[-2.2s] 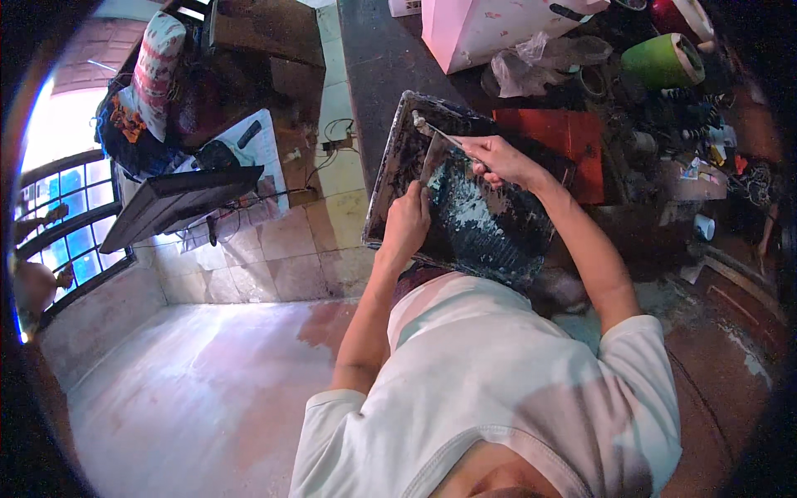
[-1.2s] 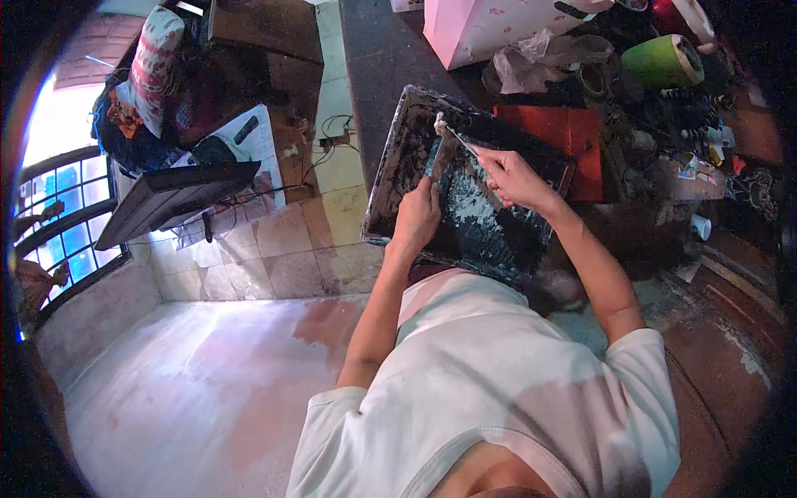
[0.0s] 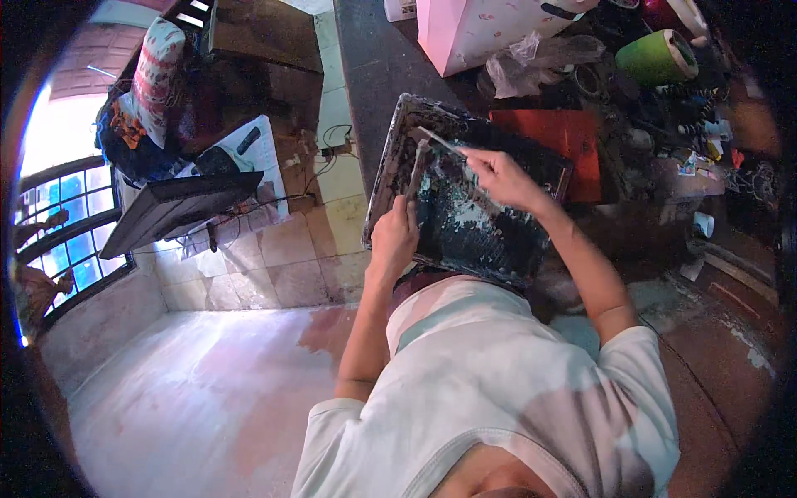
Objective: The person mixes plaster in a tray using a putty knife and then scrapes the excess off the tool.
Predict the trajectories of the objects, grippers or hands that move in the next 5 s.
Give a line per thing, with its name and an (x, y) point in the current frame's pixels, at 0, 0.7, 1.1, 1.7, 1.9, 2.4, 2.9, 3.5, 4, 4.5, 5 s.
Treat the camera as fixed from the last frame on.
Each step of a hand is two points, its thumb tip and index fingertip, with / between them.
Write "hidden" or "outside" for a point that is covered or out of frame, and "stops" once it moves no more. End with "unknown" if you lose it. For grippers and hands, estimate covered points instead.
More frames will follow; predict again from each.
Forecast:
wide metal putty knife with dark handle: (413, 184) (404, 195) (407, 195) (426, 198) (414, 190) (421, 183) (414, 186) (393, 204) (369, 174) (360, 172) (355, 171)
narrower metal putty knife with dark handle: (457, 149) (456, 176) (453, 161) (463, 155) (472, 154) (452, 160) (448, 184) (466, 160) (459, 139) (454, 150) (450, 152)
left hand: (412, 202)/(405, 205) (398, 213)/(392, 192) (401, 216)/(399, 193) (419, 220)/(414, 197) (410, 214)/(402, 185) (417, 206)/(415, 182) (412, 205)/(407, 185) (395, 217)/(381, 203) (378, 192)/(360, 181) (371, 186)/(352, 179) (369, 183)/(349, 176)
right hand: (467, 160)/(454, 148) (467, 179)/(458, 168) (465, 170)/(456, 156) (474, 156)/(462, 143) (480, 148)/(463, 144) (461, 165)/(453, 155) (460, 192)/(455, 177) (474, 170)/(467, 161) (458, 141)/(466, 142) (458, 156)/(459, 153) (457, 160)/(455, 157)

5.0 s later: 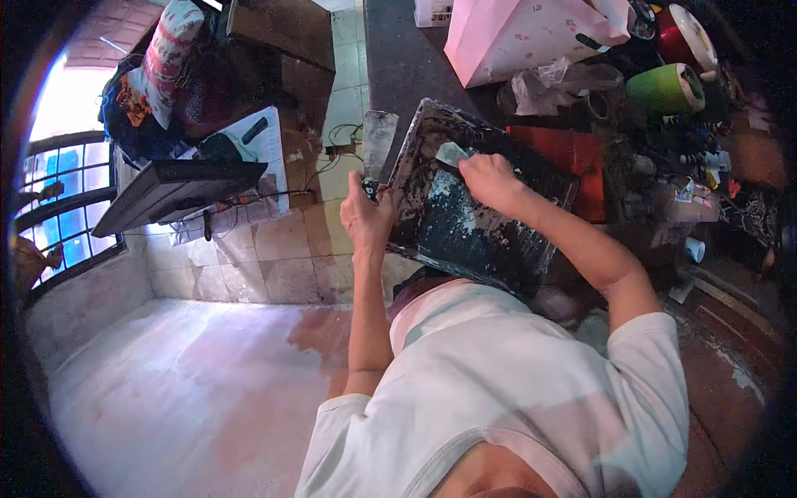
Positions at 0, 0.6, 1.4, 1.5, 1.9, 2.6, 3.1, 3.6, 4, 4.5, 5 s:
narrower metal putty knife with dark handle: (464, 163) (468, 157) (445, 125) (447, 128) (444, 122) (471, 159) (467, 161) (475, 163) (479, 164) (470, 175) (474, 143)
right hand: (471, 171)/(469, 169) (476, 168)/(475, 165) (467, 122)/(465, 120) (466, 124)/(464, 122) (454, 123)/(448, 121) (482, 169)/(472, 159) (475, 169)/(472, 164) (483, 173)/(485, 169) (487, 173)/(487, 169) (481, 182)/(482, 177) (477, 152)/(477, 151)

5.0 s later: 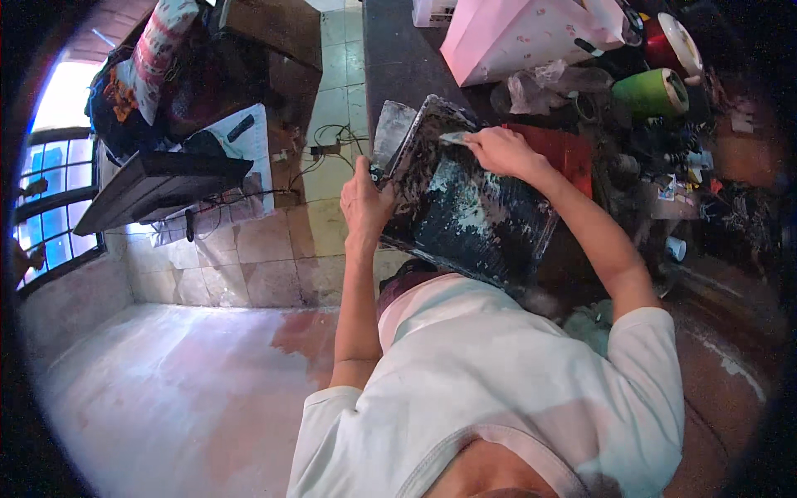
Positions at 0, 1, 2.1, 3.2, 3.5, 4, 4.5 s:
wide metal putty knife with dark handle: (379, 162) (376, 162) (374, 158) (429, 190) (433, 179) (434, 177) (424, 168)
narrower metal putty knife with dark handle: (471, 139) (469, 158) (472, 132) (473, 165) (466, 160) (461, 157) (461, 177)
left hand: (388, 177)/(370, 163) (390, 179)/(368, 164) (384, 176)/(367, 161) (425, 216)/(418, 196) (426, 212)/(426, 184) (426, 206)/(425, 182) (424, 190)/(421, 173)
right hand: (474, 148)/(473, 148) (470, 155)/(466, 151) (477, 131)/(470, 130) (480, 158)/(465, 159) (470, 161)/(459, 152) (465, 165)/(456, 146) (472, 189)/(461, 172)

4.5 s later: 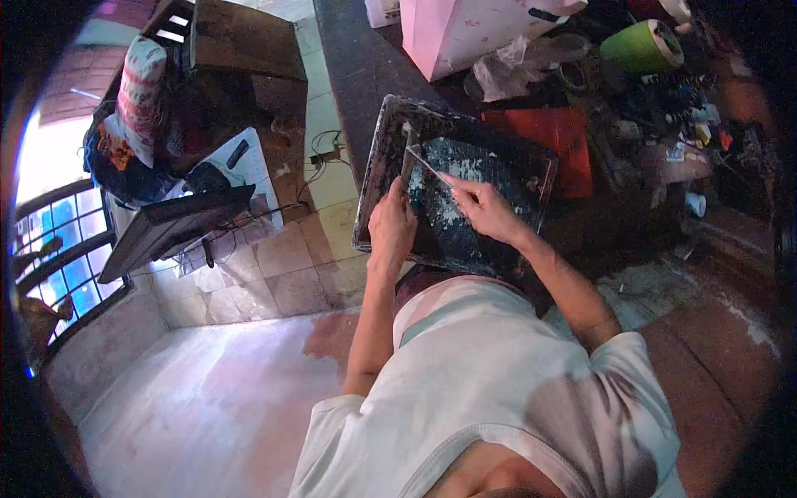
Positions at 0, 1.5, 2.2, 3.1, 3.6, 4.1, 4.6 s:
wide metal putty knife with dark handle: (405, 173) (409, 192) (397, 194) (395, 194) (404, 197) (402, 194) (392, 202)
narrower metal putty knife with dark handle: (442, 177) (445, 185) (444, 182) (455, 161) (450, 162) (458, 152) (470, 184)
left hand: (407, 195)/(402, 178) (411, 204)/(402, 195) (404, 207)/(395, 196) (398, 206)/(389, 198) (404, 212)/(396, 204) (400, 218)/(392, 195) (396, 221)/(381, 209)
right hand: (455, 187)/(442, 170) (451, 177)/(441, 189) (454, 180)/(444, 167) (468, 173)/(455, 156) (462, 178)/(448, 159) (473, 162)/(462, 146) (491, 196)/(475, 181)

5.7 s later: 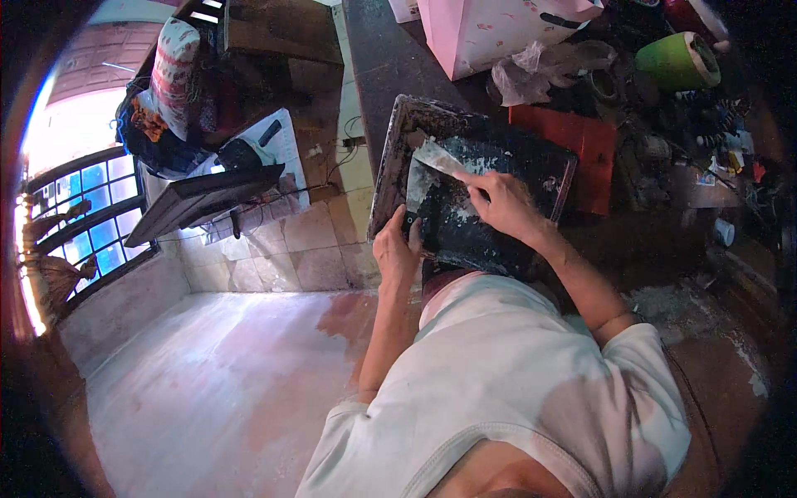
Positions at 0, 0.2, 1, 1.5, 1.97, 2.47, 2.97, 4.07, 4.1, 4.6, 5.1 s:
wide metal putty knife with dark handle: (413, 204) (414, 205) (411, 198) (409, 195) (409, 195) (399, 197) (412, 204) (411, 194) (411, 194) (405, 191) (417, 187)
narrower metal putty knife with dark handle: (461, 173) (463, 190) (478, 169) (488, 166) (487, 165) (483, 156) (491, 172) (487, 165) (487, 165) (487, 151) (467, 166)
left hand: (416, 219)/(402, 203) (416, 218)/(403, 201) (414, 218)/(403, 202) (408, 214)/(400, 196) (409, 213)/(399, 193) (403, 210)/(393, 195) (411, 215)/(412, 212) (401, 201)/(414, 218) (401, 201)/(413, 217) (397, 199)/(405, 214) (411, 192)/(423, 211)
right hand: (475, 189)/(463, 173) (476, 199)/(463, 183) (495, 161)/(485, 168) (502, 159)/(490, 167) (502, 156)/(490, 164) (499, 172)/(485, 162) (509, 174)/(492, 169) (503, 175)/(492, 151) (503, 175)/(492, 152) (504, 165)/(493, 142) (485, 185)/(472, 160)

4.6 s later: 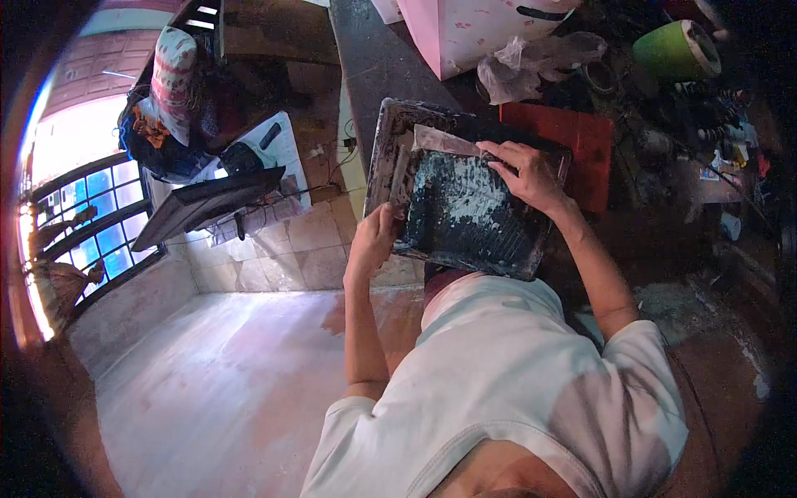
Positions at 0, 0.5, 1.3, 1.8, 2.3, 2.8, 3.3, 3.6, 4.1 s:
wide metal putty knife with dark handle: (396, 193) (409, 189) (405, 191) (401, 203) (400, 205) (393, 206) (397, 212) (407, 199) (405, 191)
narrower metal putty knife with dark handle: (477, 151) (457, 167) (448, 187) (471, 164) (472, 163) (464, 168) (461, 157) (457, 155) (477, 175)
left hand: (388, 201)/(397, 216) (402, 195)/(416, 212) (401, 197)/(416, 214) (404, 210)/(398, 211) (399, 218)/(398, 218) (394, 215)/(383, 212) (398, 221)/(385, 216) (401, 209)/(413, 219) (404, 199)/(406, 204)
right hand: (495, 164)/(482, 141) (476, 185)/(462, 160) (471, 206)/(457, 180) (486, 171)/(477, 154) (486, 171)/(475, 158) (485, 177)/(473, 161) (475, 163)/(463, 148) (473, 160)/(457, 149) (487, 180)/(474, 165)

